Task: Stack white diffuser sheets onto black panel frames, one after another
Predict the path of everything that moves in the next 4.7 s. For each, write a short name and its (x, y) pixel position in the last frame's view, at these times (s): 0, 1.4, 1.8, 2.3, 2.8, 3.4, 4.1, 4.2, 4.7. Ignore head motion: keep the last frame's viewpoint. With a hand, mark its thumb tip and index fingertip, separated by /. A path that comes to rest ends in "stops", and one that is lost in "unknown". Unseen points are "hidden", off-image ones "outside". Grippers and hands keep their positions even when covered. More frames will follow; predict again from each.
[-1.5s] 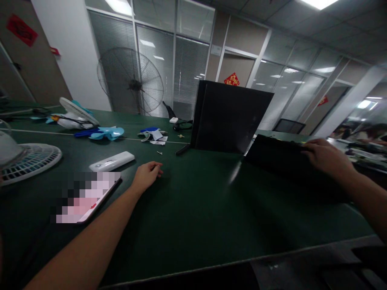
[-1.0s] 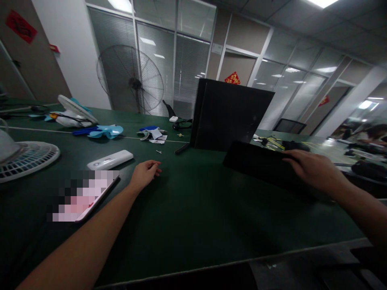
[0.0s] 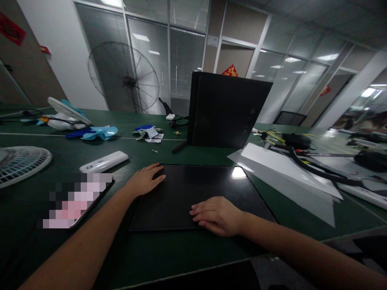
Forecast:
black panel frame: (200, 195) (199, 182) (209, 187) stops
translucent diffuser sheet: (287, 188) (287, 188) (293, 187) (293, 183) (217, 186) (201, 192) (196, 191) stops
left hand: (164, 176)/(163, 168) (156, 170)/(152, 167) (156, 170)/(153, 166) (158, 167)/(155, 163) (164, 173)/(162, 167) (163, 176)/(158, 163) (158, 175)/(161, 166) (158, 174)/(161, 167) (160, 173)/(160, 167)

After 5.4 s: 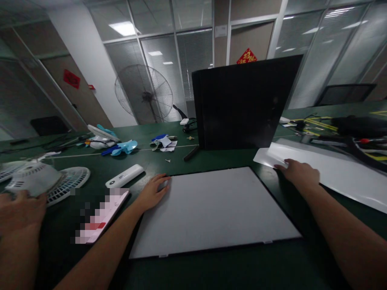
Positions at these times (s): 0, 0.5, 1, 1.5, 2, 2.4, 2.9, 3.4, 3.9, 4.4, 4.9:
opaque white sheet: (327, 172) (313, 167) (269, 178) (222, 208) (209, 210) (209, 210) (209, 210) (209, 210) (209, 210) (209, 210) hidden
translucent diffuser sheet: hidden hidden (291, 156) (291, 156) (291, 156) (303, 171) (308, 178) (317, 177) (234, 178) (189, 204) (179, 213)
left hand: (168, 186)/(169, 179) (169, 184)/(171, 176) (167, 179)/(170, 176) (172, 188)/(168, 175) (164, 188)/(168, 177) (166, 185)/(169, 178) (167, 184)/(169, 178) (167, 185)/(169, 179) (167, 185)/(169, 178) (159, 179)/(163, 172) (164, 185)/(163, 175)
right hand: (277, 164)/(286, 163) (273, 158)/(284, 162) (245, 184)/(244, 170) (195, 289)/(188, 232) (273, 162)/(286, 156) (272, 163)/(284, 159) (270, 169)/(284, 168) (281, 167)/(290, 165) (248, 170)/(251, 161) (212, 263)/(194, 230) (228, 210)/(223, 195)

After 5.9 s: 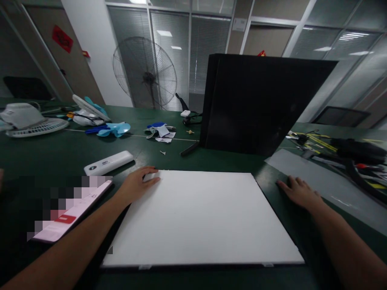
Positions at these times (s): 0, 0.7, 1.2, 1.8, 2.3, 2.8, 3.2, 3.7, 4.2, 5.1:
translucent diffuser sheet: (330, 185) (322, 191) (315, 196) (236, 198) (209, 220) (193, 220) (198, 216) (202, 214) (208, 213) (208, 213)
left hand: (161, 177)/(158, 173) (155, 179)/(156, 172) (158, 181)/(156, 171) (156, 171)/(158, 174) (159, 184)/(157, 172) (148, 180)/(154, 170) (148, 179)/(155, 171) (154, 178)/(156, 169) stops

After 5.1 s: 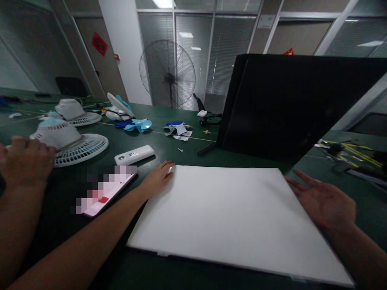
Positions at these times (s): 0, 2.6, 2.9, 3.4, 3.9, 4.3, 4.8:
opaque white sheet: hidden (281, 259) (312, 282) (381, 261) outside (369, 200) (316, 194)
translucent diffuser sheet: (227, 213) (278, 253) (310, 277) (373, 250) outside outside (383, 225)
left hand: (172, 172)/(176, 166) (201, 193)/(204, 180) (215, 218)/(225, 204) (176, 167)/(180, 164) (174, 168)/(176, 162) (174, 167)/(176, 161) (172, 162)/(175, 159)
right hand: (317, 179)/(297, 173) outside unknown

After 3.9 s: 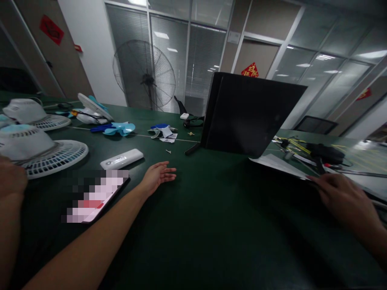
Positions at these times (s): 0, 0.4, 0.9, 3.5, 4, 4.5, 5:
black panel frame: (305, 184) (306, 170) (277, 217) (214, 203) stops
translucent diffuser sheet: hidden hidden (254, 193) (251, 174) stops
opaque white sheet: (305, 172) (300, 174) (291, 177) stops
translucent diffuser sheet: (305, 170) (301, 173) (292, 179) (292, 179) (275, 177) (288, 184) (262, 191)
left hand: (168, 167)/(169, 162) (167, 166)/(168, 162) (166, 162)/(167, 160) (177, 177)/(173, 167) (180, 192)/(177, 172) unknown
right hand: (315, 186)/(309, 178) (338, 161)/(333, 159) (302, 243)/(277, 226) unknown

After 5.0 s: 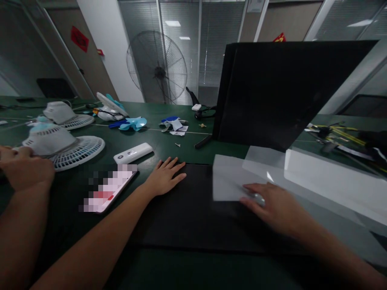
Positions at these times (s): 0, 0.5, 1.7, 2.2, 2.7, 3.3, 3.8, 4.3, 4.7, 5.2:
translucent diffuser sheet: (287, 173) (287, 173) (323, 193) (320, 194) (283, 203) (223, 210) (215, 205) stops
translucent diffuser sheet: hidden hidden hidden hidden hidden hidden hidden hidden (363, 202) (366, 216)
translucent diffuser sheet: (290, 201) (225, 200) (215, 207) (215, 207) (215, 207) hidden hidden hidden hidden hidden
left hand: (185, 175)/(184, 163) (180, 175)/(171, 155) (184, 176)/(184, 165) (185, 178)/(184, 165) (172, 159)/(174, 156) (168, 166)/(173, 156) (166, 170)/(172, 157) unknown
right hand: (243, 197)/(244, 187) (239, 207)/(232, 185) (287, 177)/(284, 175) (279, 171)/(276, 172) (243, 222)/(230, 205) (237, 275)/(217, 221) (234, 244)/(218, 208) (286, 173)/(302, 167) (285, 174)/(292, 169) (284, 172)/(294, 170)

